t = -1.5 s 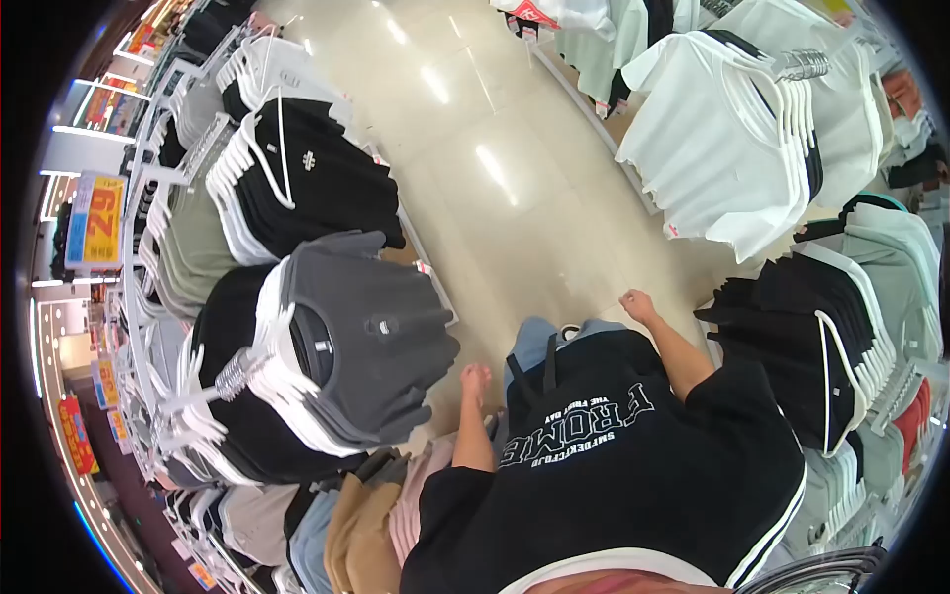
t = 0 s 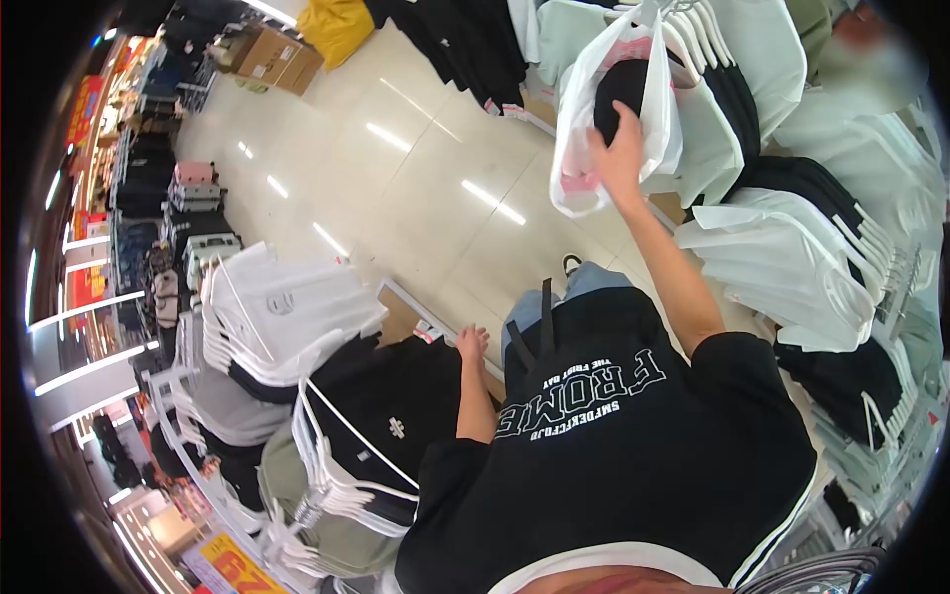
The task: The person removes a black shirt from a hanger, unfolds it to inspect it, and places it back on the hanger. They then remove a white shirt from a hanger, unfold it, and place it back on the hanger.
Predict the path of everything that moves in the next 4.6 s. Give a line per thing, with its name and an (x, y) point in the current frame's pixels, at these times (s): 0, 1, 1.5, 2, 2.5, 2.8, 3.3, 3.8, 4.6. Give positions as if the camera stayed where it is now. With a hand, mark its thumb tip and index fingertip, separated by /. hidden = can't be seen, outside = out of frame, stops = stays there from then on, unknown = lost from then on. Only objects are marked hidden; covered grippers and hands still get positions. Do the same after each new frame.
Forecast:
black T-shirt with small logo: (620, 95) (656, 101) (643, 92) (581, 115) (425, 196) (405, 140) (397, 131) (360, 121) (375, 172)
left hand: (470, 324)/(473, 323) (437, 215)/(439, 216) (423, 220)/(425, 220) (475, 187)/(491, 196) (426, 148)/(455, 131) (373, 118)/(400, 96) (248, 154)/(305, 101) (238, 125)/(280, 81) (423, 172)/(416, 138)
right hand: (593, 129)/(616, 102) (618, 142)/(633, 141) (622, 121)/(637, 127) (595, 178)/(576, 170) (500, 204)/(464, 185) (489, 173)/(510, 133) (598, 146)/(526, 117) (475, 139)/(455, 134) (375, 224)/(382, 196)

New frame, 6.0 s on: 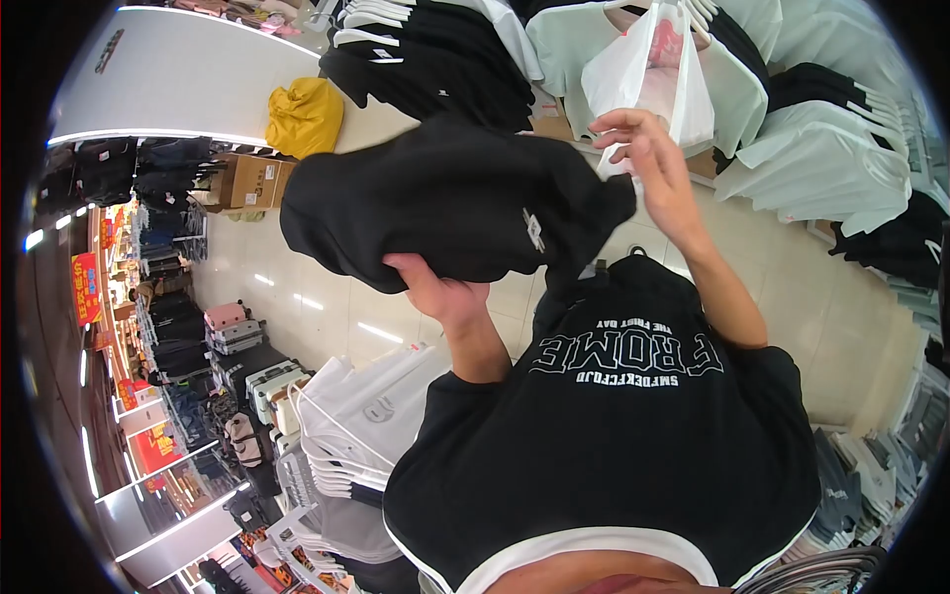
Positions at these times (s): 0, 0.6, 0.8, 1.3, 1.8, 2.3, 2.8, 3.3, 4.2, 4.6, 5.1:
black T-shirt with small logo: (445, 200) (390, 230) (389, 227) (390, 219) (478, 158) (571, 221) (780, 406) (802, 512) (812, 494) (773, 502) (639, 491)
left hand: (372, 276)/(388, 197) (359, 317)/(304, 285) (338, 313)/(298, 283) (330, 302)/(316, 257) (352, 215)/(340, 195) (380, 227)/(400, 189) (703, 353)/(712, 327) (790, 440)/(795, 427) (823, 458)/(809, 471) (782, 470)/(768, 471) (672, 451)/(660, 462)
right hand: (632, 140)/(604, 121) (529, 216)/(517, 170) (520, 213)/(507, 174) (525, 171)/(525, 153) (671, 80)/(668, 84) (767, 309)/(772, 297) (756, 468)/(768, 468) (793, 511)/(799, 514) (846, 496)/(839, 502) (805, 513)/(797, 520) (650, 529)/(637, 532)

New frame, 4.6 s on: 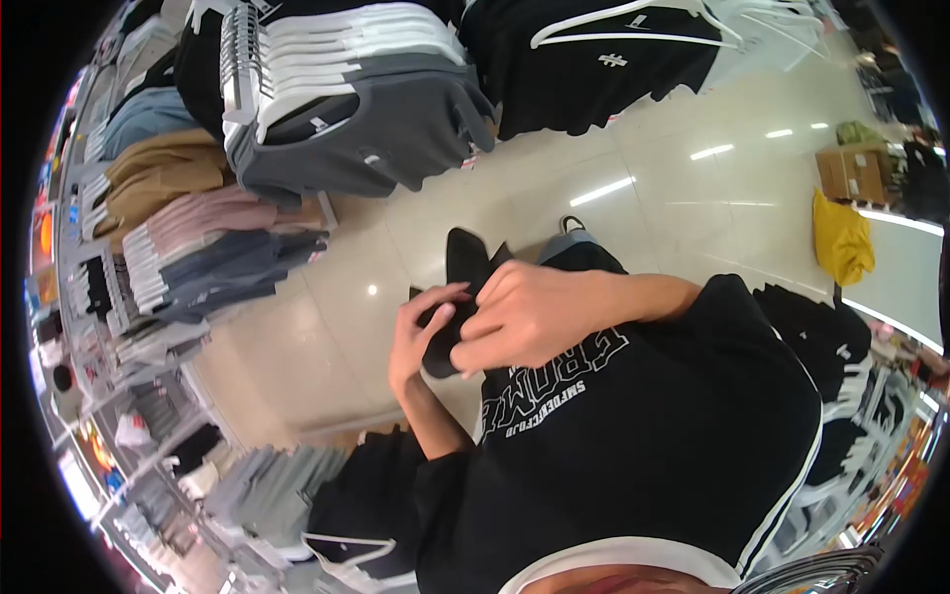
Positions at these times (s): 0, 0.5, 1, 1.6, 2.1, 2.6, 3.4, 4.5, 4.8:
black T-shirt with small logo: (460, 290) (700, 192) (683, 127) (619, 130) (619, 121) (638, 93) (640, 92) (721, 103) (690, 131)
white plastic hanger: (635, 21) (635, 21) (635, 21) (626, 16) (629, 31) (650, 23) (669, 105) (673, 134) (684, 137)
left hand: (458, 311)/(461, 287) (646, 229)/(642, 206) (598, 131)/(599, 123) (595, 136)/(590, 124) (563, 107)/(565, 95) (588, 64)/(589, 72) (602, 47)/(597, 47) (696, 79)/(697, 79) (696, 90)/(698, 88)
right hand: (475, 374)/(481, 356) (751, 208)/(754, 192) (749, 146)/(753, 146) (705, 32)/(719, 25) (732, 71)/(736, 77) (758, 65)/(760, 69) (768, 111)/(772, 113) (737, 96)/(720, 100) (678, 119)/(671, 103)

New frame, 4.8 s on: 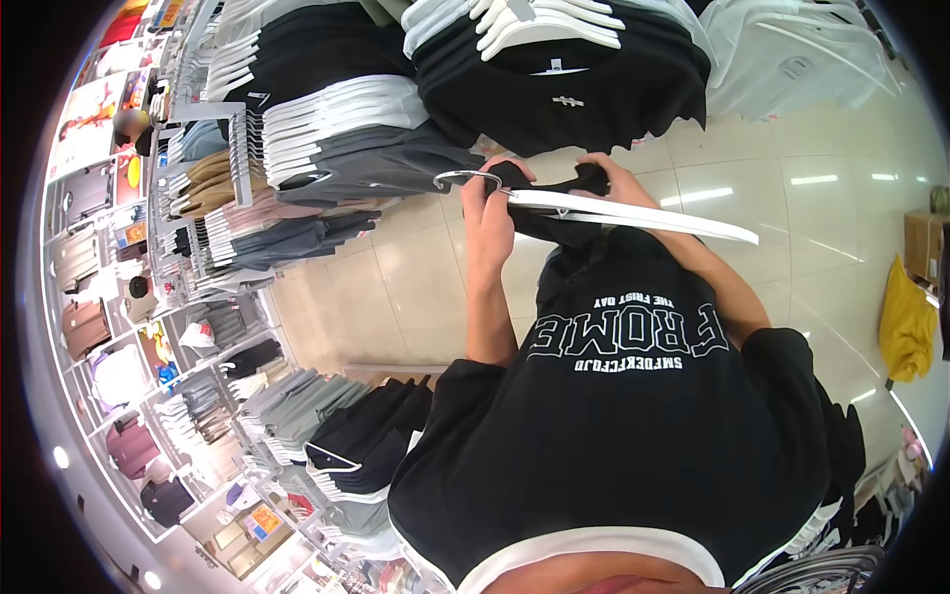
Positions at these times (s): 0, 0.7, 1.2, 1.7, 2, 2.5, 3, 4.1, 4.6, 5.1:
black T-shirt with small logo: (552, 215) (619, 195) (631, 195) (631, 181) (613, 189) (589, 199) (581, 184) (578, 119) (570, 105) (588, 106)
white plastic hanger: (594, 206) (609, 183) (623, 180) (625, 178) (605, 185) (584, 182) (547, 155) (530, 44) stops
left hand: (506, 187)/(524, 179) (608, 225)/(605, 212) (611, 204)/(607, 193) (605, 206)/(593, 192) (600, 196)/(587, 179) (583, 195)/(580, 172) (488, 85)/(538, 108) (436, 124)/(431, 123) (464, 109)/(430, 96) (554, 344)/(558, 348)
right hand: (580, 188)/(585, 165) (660, 130)/(654, 106) (699, 119)/(683, 94) (698, 130)/(695, 105) (670, 160)/(665, 124) (646, 194)/(649, 123) (689, 161)/(693, 150) (728, 104)/(732, 100) (667, 72)/(696, 39) (625, 200)/(635, 180)

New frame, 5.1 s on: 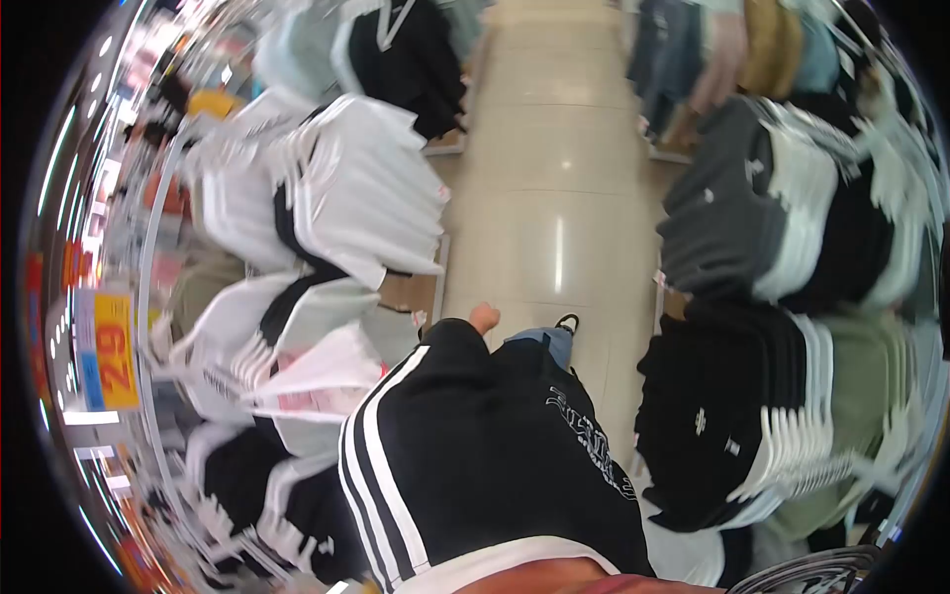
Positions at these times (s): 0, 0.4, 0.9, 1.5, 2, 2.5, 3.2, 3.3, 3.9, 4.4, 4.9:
white T-shirt with round print: hidden hidden hidden hidden hidden (324, 405) (327, 396) (318, 400) (308, 416) (331, 318) (319, 280)
left hand: (494, 310)/(486, 310) (493, 304)/(497, 315) (482, 337)/(488, 340) (334, 386)/(340, 378) (323, 399)/(329, 391) (335, 397)/(329, 398) (327, 403)/(325, 401) (315, 412)/(313, 408) (275, 446)/(273, 433) (349, 364)/(304, 362) (337, 390)/(326, 371)
right hand: (615, 426)/(625, 434) (652, 322)/(649, 329) (591, 226)/(594, 232) (586, 226)/(592, 228) (410, 234)/(403, 233) (197, 424)/(165, 426) (258, 332)/(244, 326) (299, 333)/(290, 325) (342, 419)/(313, 404) (302, 332)/(302, 314) (276, 230)/(286, 211)

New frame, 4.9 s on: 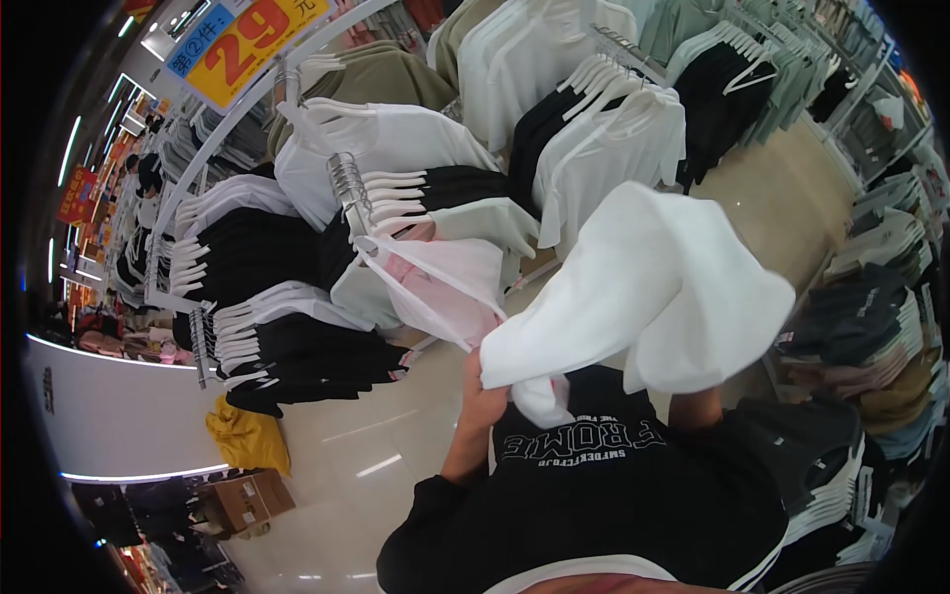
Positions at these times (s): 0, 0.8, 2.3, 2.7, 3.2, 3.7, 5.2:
white T-shirt with round print: (646, 297) (637, 230) (594, 236) (579, 239) (529, 373) (431, 482) outside
left hand: (512, 361)/(516, 331) (513, 315)/(507, 299) (441, 203)/(445, 197) (505, 239)/(463, 210) (541, 359)/(540, 347) (425, 503)/(411, 496) outside
right hand: (717, 260)/(699, 222) (745, 174)/(724, 153) (691, 146)/(693, 146) (653, 206)/(657, 195) (533, 346)/(550, 330) (464, 444)/(454, 442) (324, 570)/(326, 579)

